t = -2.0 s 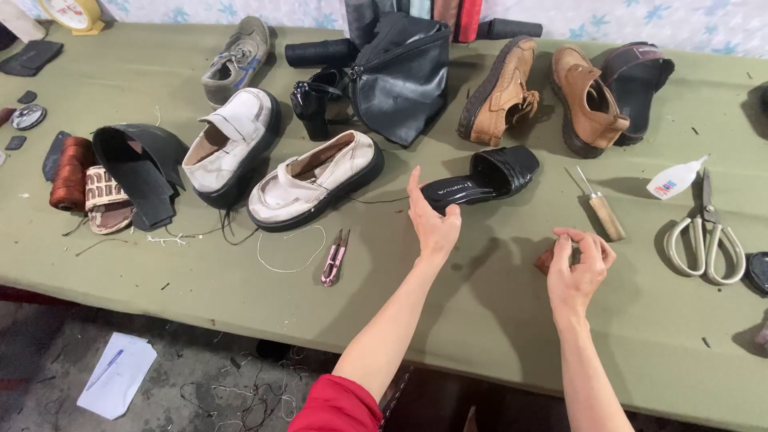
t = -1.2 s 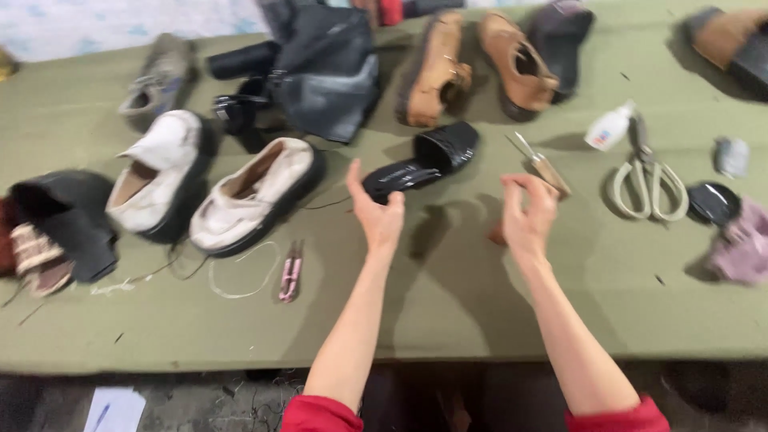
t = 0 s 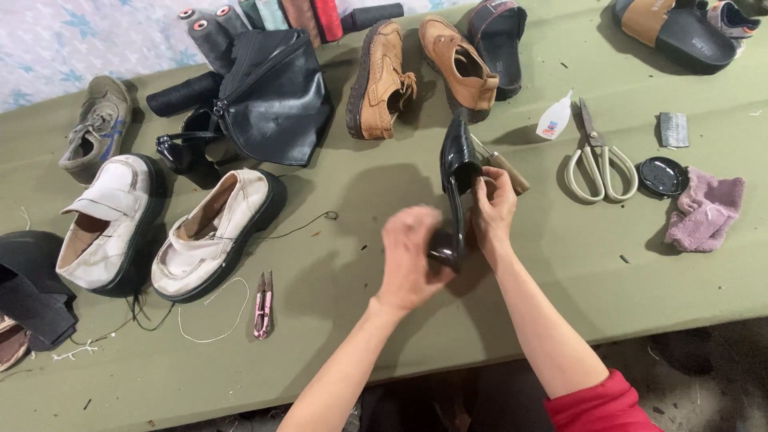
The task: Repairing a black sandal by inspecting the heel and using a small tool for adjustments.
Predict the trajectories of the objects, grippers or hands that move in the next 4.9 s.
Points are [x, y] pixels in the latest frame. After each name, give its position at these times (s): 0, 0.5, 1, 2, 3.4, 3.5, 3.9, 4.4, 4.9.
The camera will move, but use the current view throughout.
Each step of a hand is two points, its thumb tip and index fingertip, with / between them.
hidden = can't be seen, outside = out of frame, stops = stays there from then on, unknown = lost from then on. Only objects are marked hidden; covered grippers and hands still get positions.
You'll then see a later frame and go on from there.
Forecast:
black heeled sandal: [456, 186] [471, 188] [473, 187] [385, 143] [404, 169] [406, 167] [419, 161] [402, 172] [401, 172]
small brown polishing sponge: [466, 233] [466, 233] [466, 233] [466, 233] [419, 176] [419, 178] [469, 184] [589, 147] [671, 167]
left hand: [450, 266]/[442, 216] [415, 233]/[401, 194] [426, 233]/[411, 194] [345, 197]/[358, 197] [383, 201]/[370, 185] [382, 201]/[372, 186] [365, 194]/[374, 182] [349, 195]/[363, 192] [351, 199]/[361, 200]
right hand: [480, 180]/[480, 171] [481, 178]/[495, 164] [465, 186]/[475, 169] [451, 202]/[461, 196] [422, 198]/[423, 173] [425, 194]/[427, 176] [476, 195]/[471, 186] [602, 163]/[599, 155] [689, 174]/[687, 166]

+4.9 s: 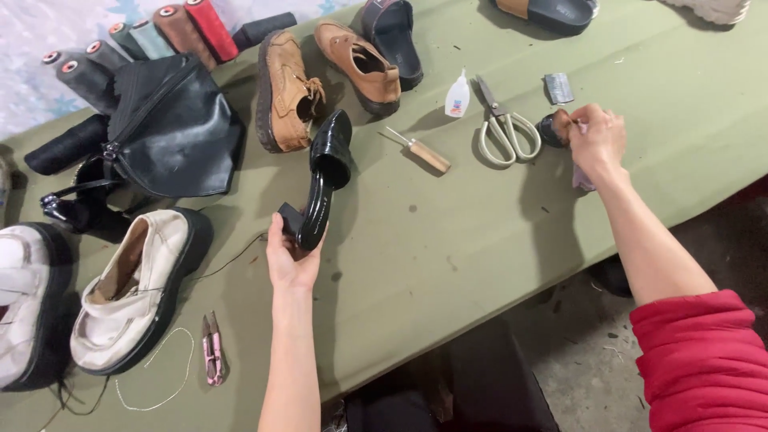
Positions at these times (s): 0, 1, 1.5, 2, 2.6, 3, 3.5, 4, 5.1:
black heeled sandal: [322, 178] [322, 178] [324, 178] [322, 178] [323, 180] [336, 185] [335, 186] [336, 183] [346, 188]
small brown polishing sponge: [560, 121] [545, 112] [558, 119] [553, 121] [555, 114] [400, 122] [368, 156] [354, 162] [397, 151]
left hand: [276, 216]/[288, 215] [277, 215]/[290, 212] [278, 215]/[289, 213] [277, 215]/[289, 214] [278, 216]/[291, 214] [294, 213]/[294, 204] [316, 209]/[294, 196] [322, 213]/[308, 204] [292, 214]/[307, 228]
right hand: [576, 124]/[573, 118] [558, 115]/[555, 116] [566, 117]/[568, 123] [564, 121]/[564, 126] [571, 117]/[558, 122] [409, 133]/[408, 128] [381, 165]/[369, 153] [368, 171]/[357, 162] [402, 164]/[404, 143]

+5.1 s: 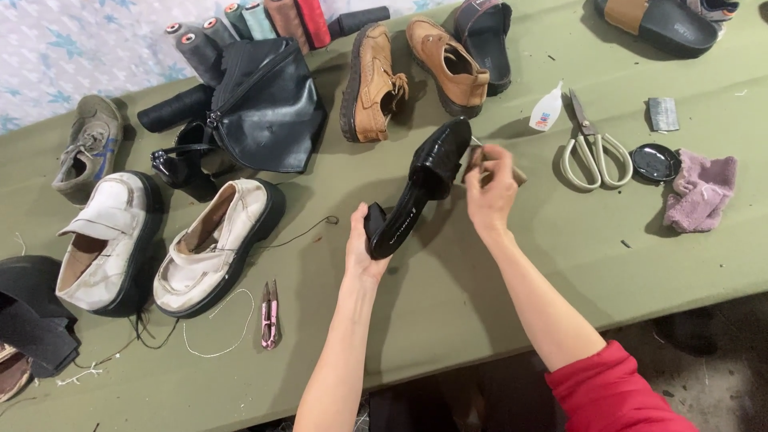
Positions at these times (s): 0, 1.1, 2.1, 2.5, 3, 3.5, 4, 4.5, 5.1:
black heeled sandal: [420, 186] [411, 172] [423, 182] [412, 193] [396, 186] [401, 197] [420, 203] [424, 197] [439, 199]
small brown polishing sponge: [475, 157] [478, 156] [474, 165] [458, 172] [475, 161] [459, 166] [458, 172] [456, 166] [476, 154]
left hand: [364, 203]/[376, 219] [358, 202]/[373, 214] [367, 202]/[393, 216] [376, 213]/[410, 218] [368, 220]/[389, 221] [363, 217]/[390, 225] [380, 210]/[402, 230] [408, 226]/[408, 206] [422, 244]/[411, 214]
right hand: [478, 172]/[485, 151] [482, 173]/[489, 152] [472, 170]/[476, 161] [462, 178]/[465, 173] [480, 169]/[483, 165] [469, 175]/[465, 171] [468, 175]/[462, 173] [465, 173]/[463, 166] [482, 167]/[483, 159]

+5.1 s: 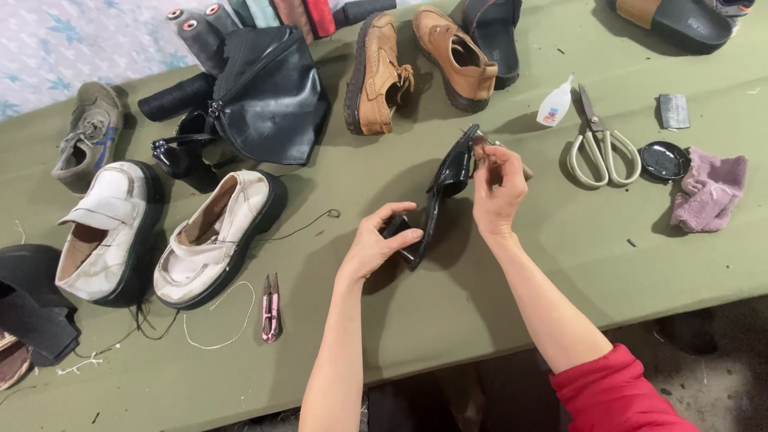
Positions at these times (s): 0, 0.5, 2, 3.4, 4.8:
black heeled sandal: [442, 192] [421, 185] [443, 196] [402, 184] [424, 185]
small brown polishing sponge: [480, 146] [439, 169] [479, 146] [448, 161] [474, 150]
left hand: [423, 237]/[413, 207] [418, 229]/[409, 212] [419, 237]/[421, 217] [370, 210]/[398, 208] [388, 212]/[399, 217]
right hand: [485, 160]/[487, 152] [453, 174]/[444, 170] [484, 158]/[486, 145] [452, 172]/[450, 159] [481, 156]/[480, 142]

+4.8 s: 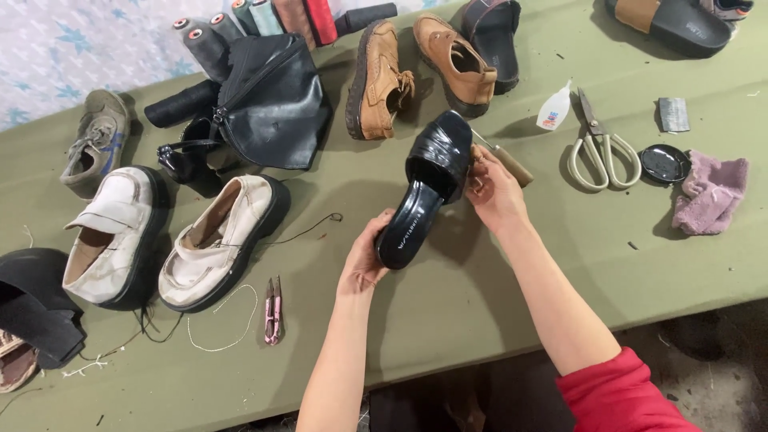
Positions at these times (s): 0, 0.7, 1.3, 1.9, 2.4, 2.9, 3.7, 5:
black heeled sandal: [426, 188] [413, 175] [410, 177] [406, 178] [407, 177] [409, 177] [417, 183] [398, 205]
small brown polishing sponge: [475, 154] [421, 184] [417, 213] [418, 218] [418, 222] [420, 218] [480, 189] [670, 139]
left hand: [390, 215]/[401, 220] [413, 216]/[408, 208] [374, 207]/[397, 202] [374, 205]/[412, 217] [381, 201]/[414, 213] [388, 202]/[419, 217] [429, 225]/[417, 230] [387, 219]/[427, 184]
right hand: [482, 160]/[481, 146] [433, 191]/[423, 182] [428, 224]/[421, 219] [407, 236]/[403, 228] [421, 237]/[419, 228] [423, 233]/[420, 230] [487, 196]/[481, 189] [686, 146]/[668, 139]

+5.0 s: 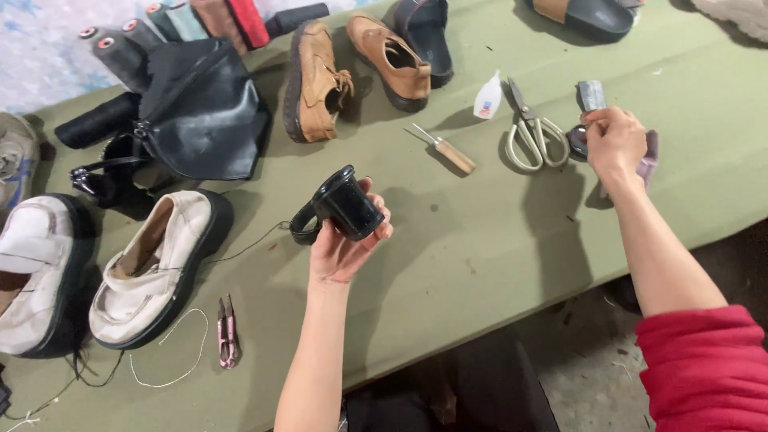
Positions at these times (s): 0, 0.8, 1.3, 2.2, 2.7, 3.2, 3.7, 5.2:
black heeled sandal: [340, 208] [334, 203] [348, 216] [350, 179] [328, 180] [328, 186] [304, 186] [299, 187]
small brown polishing sponge: [589, 120] [465, 163] [437, 170] [402, 149] [388, 162] [369, 192] [367, 198] [348, 218]
left hand: [329, 223]/[368, 184] [398, 198]/[385, 169] [408, 203]/[401, 193] [331, 156]/[359, 157] [332, 178]/[363, 174] [334, 197]/[348, 199] [312, 199]/[325, 210] [313, 198]/[326, 207]
right hand: [603, 125]/[587, 120] [469, 174]/[469, 171] [447, 177]/[448, 180] [412, 146]/[415, 149] [403, 162]/[401, 162] [380, 190]/[379, 187] [379, 200]/[376, 199] [356, 225]/[352, 226]

